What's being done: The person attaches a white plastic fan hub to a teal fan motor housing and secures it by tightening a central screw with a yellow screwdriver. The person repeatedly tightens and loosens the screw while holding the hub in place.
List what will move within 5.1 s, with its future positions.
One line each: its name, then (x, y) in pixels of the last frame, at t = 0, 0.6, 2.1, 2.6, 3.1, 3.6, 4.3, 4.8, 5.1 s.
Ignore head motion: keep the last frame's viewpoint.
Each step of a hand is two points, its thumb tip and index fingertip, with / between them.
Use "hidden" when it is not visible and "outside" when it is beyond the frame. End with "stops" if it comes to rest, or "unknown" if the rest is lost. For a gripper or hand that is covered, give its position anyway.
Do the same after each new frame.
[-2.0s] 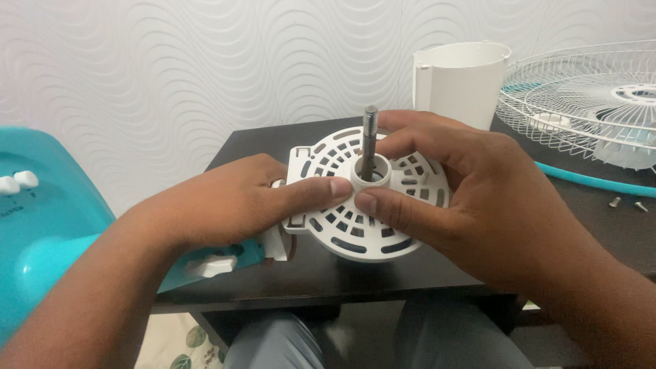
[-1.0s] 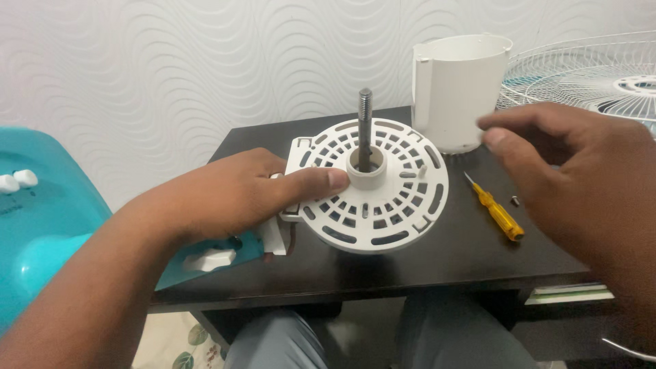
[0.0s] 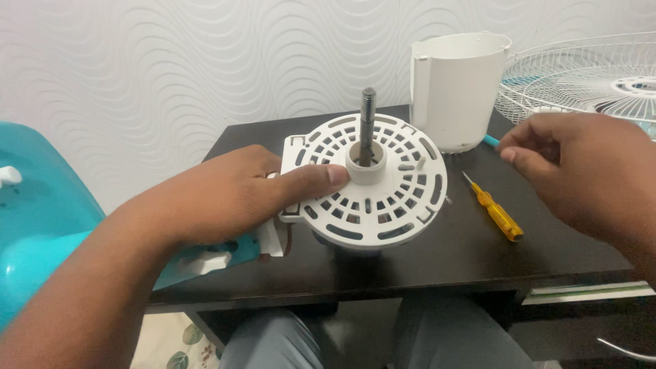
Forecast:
white round slotted plastic hub plate: (367, 180) (369, 177) (373, 180) (373, 186) (368, 186) (369, 188) (377, 185) (374, 192) (388, 186)
teal fan stand with motor: (82, 254) (79, 253) (83, 251) (90, 245) (95, 243) (101, 245) (129, 247) (127, 246) (132, 242)
small metal screw: (448, 200) hidden (414, 171) (415, 175) (408, 174) (405, 174) hidden hidden hidden
left hand: (345, 176)/(291, 228) (339, 172)/(293, 230) (321, 122)/(307, 190) (301, 115)/(299, 168) (309, 113)/(305, 201) (314, 114)/(302, 211) (311, 110)/(284, 210) (307, 111)/(279, 217) (311, 114)/(279, 218)
right hand: (514, 158)/(520, 157) (431, 212)/(438, 208) (422, 176)/(421, 165) (432, 178)/(439, 172) (418, 180)/(430, 171) (428, 179)/(440, 180) (425, 184)/(439, 158) (425, 189)/(430, 174) (427, 190)/(424, 185)

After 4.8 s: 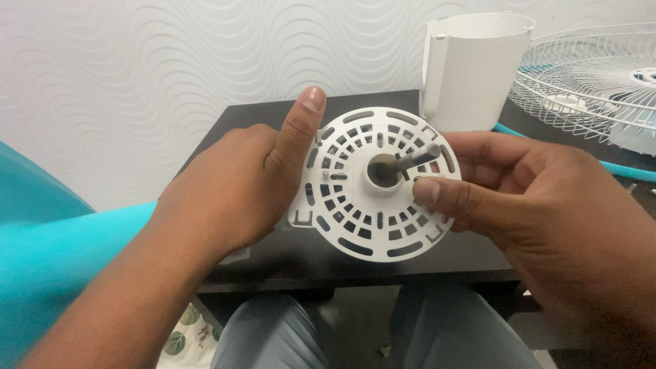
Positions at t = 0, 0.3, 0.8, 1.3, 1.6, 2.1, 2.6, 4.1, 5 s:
white round slotted plastic hub plate: (379, 182) (395, 176) (395, 187) (393, 170) (400, 186) (421, 214) (418, 241) (403, 226) (406, 252)
teal fan stand with motor: (113, 236) (118, 231) (120, 231) (120, 228) (95, 238) (102, 250) (85, 283) (70, 264) (11, 289)
left hand: (311, 93)/(278, 207) (315, 96)/(278, 207) (308, 98)/(268, 209) (337, 112)/(285, 194) (343, 121)/(282, 189) (406, 203)/(380, 145) (397, 228)/(381, 189) (389, 217)/(397, 175) (377, 291)/(362, 256)
right hand: (434, 181)/(437, 164) (437, 181)/(431, 177) (443, 180)/(461, 145) (433, 166)/(472, 114) (449, 190)/(457, 153) (466, 227)/(467, 180) (466, 259)/(465, 193) (440, 248)/(444, 219) (443, 263)/(450, 234)

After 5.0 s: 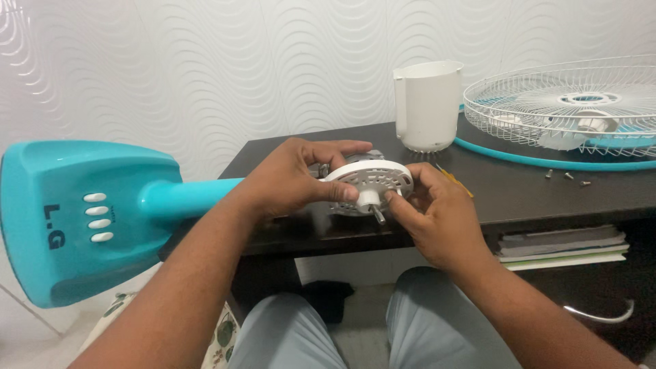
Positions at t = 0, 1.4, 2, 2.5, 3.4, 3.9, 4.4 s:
white round slotted plastic hub plate: (369, 189) (359, 196) (351, 198) (352, 200) (351, 161) stops
teal fan stand with motor: (205, 198) (208, 197) (214, 215) (171, 220) (175, 179) (180, 176) (187, 177)
left hand: (355, 200)/(348, 191) (328, 189)/(327, 167) (296, 241)/(329, 164) (308, 234)/(310, 173) (291, 174)/(301, 100) (299, 166)/(303, 102) (303, 169)/(307, 102)
right hand: (387, 194)/(393, 184) (385, 202)/(388, 193) (378, 205)/(377, 197) (378, 202)/(378, 189) (383, 167)/(395, 159) (380, 164)/(392, 153) (380, 169)/(392, 154)

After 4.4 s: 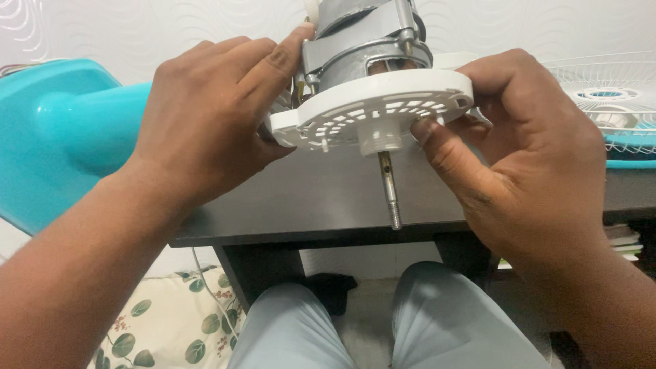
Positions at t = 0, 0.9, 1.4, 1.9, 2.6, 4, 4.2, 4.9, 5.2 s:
white round slotted plastic hub plate: (377, 109) (390, 135) (386, 153) (387, 160) (392, 155) (385, 159) stops
teal fan stand with motor: (115, 120) (125, 168) (172, 221) (173, 221) (171, 216) (173, 221) (165, 219) stops
left hand: (304, 132)/(312, 20) (307, 177)/(318, 123) (335, 230)/(324, 175) (374, 167)/(329, 150) (372, 163)/(330, 163) (369, 173)/(330, 157) (355, 221)/(332, 154) (361, 146)/(334, 160) (350, 123)/(337, 147)
right hand: (421, 124)/(442, 100) (426, 123)/(447, 89) (415, 152)/(428, 140) (420, 157)/(432, 148) (476, 146)/(498, 132) (460, 155)/(472, 169) (465, 151)/(468, 158) (455, 164)/(462, 171) (458, 169)/(468, 155)

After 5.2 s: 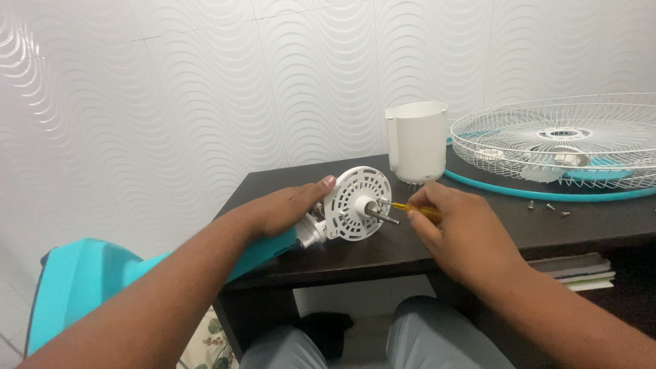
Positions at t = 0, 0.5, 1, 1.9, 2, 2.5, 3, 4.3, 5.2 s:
white round slotted plastic hub plate: (360, 203) (360, 204) (358, 208) (355, 205) (356, 204) (355, 202) (355, 203) (361, 210) (351, 189)
teal fan stand with motor: (195, 261) (196, 259) (198, 261) (197, 261) (198, 260) (197, 260) (197, 259) (211, 249) (213, 243)
yellow screwdriver: (412, 209) (415, 207) (411, 205) (401, 203) (401, 202) (397, 206) (399, 209) hidden (461, 218)
left hand: (332, 180)/(324, 193) (333, 191)/(322, 210) (336, 199)/(321, 211) (338, 235)/(313, 202) (336, 237)/(316, 203) (335, 239)/(316, 201) (336, 239)/(314, 199) (300, 245)/(331, 217) (302, 238)/(321, 215)
right hand: (408, 211)/(415, 200) (408, 212)/(416, 199) (403, 213)/(410, 195) (400, 208)/(405, 203) (408, 200)/(418, 226) (408, 214)/(410, 223) (403, 222)/(402, 209) (401, 204)/(393, 169) (366, 193)/(359, 187)

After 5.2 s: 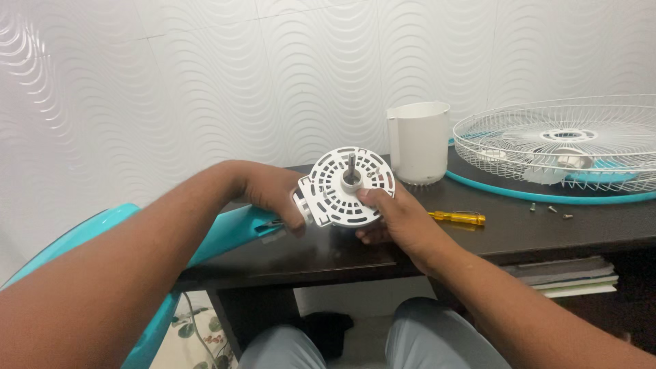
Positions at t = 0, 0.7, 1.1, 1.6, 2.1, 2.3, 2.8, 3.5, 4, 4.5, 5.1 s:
white round slotted plastic hub plate: (348, 188) (365, 182) (384, 176) (397, 169) (394, 176) (393, 175) (392, 179) (385, 181) stops
teal fan stand with motor: (210, 238) (219, 221) (228, 192) (237, 200) (227, 195) (224, 195) (215, 194) stops
yellow screwdriver: (451, 216) (451, 216) (451, 216) (451, 216) (451, 216) (451, 216) (451, 216) (465, 169) (450, 178) (446, 174) (448, 171)
left hand: (298, 235)/(319, 214) (278, 240)/(286, 200) (289, 225)/(298, 192) (304, 228)/(303, 202) (320, 229)/(323, 188) (324, 229)/(322, 191) (316, 225)/(319, 190) (310, 223)/(315, 191) stops
right hand: (362, 192)/(356, 186) (376, 187)/(373, 182) (397, 181)/(380, 196) (409, 175)/(397, 195) (397, 184)/(388, 194) (394, 186)/(388, 195) (449, 185)/(455, 179) (469, 183)/(474, 167) (450, 192)/(459, 177) (454, 178)/(464, 175) (448, 169)/(459, 176)

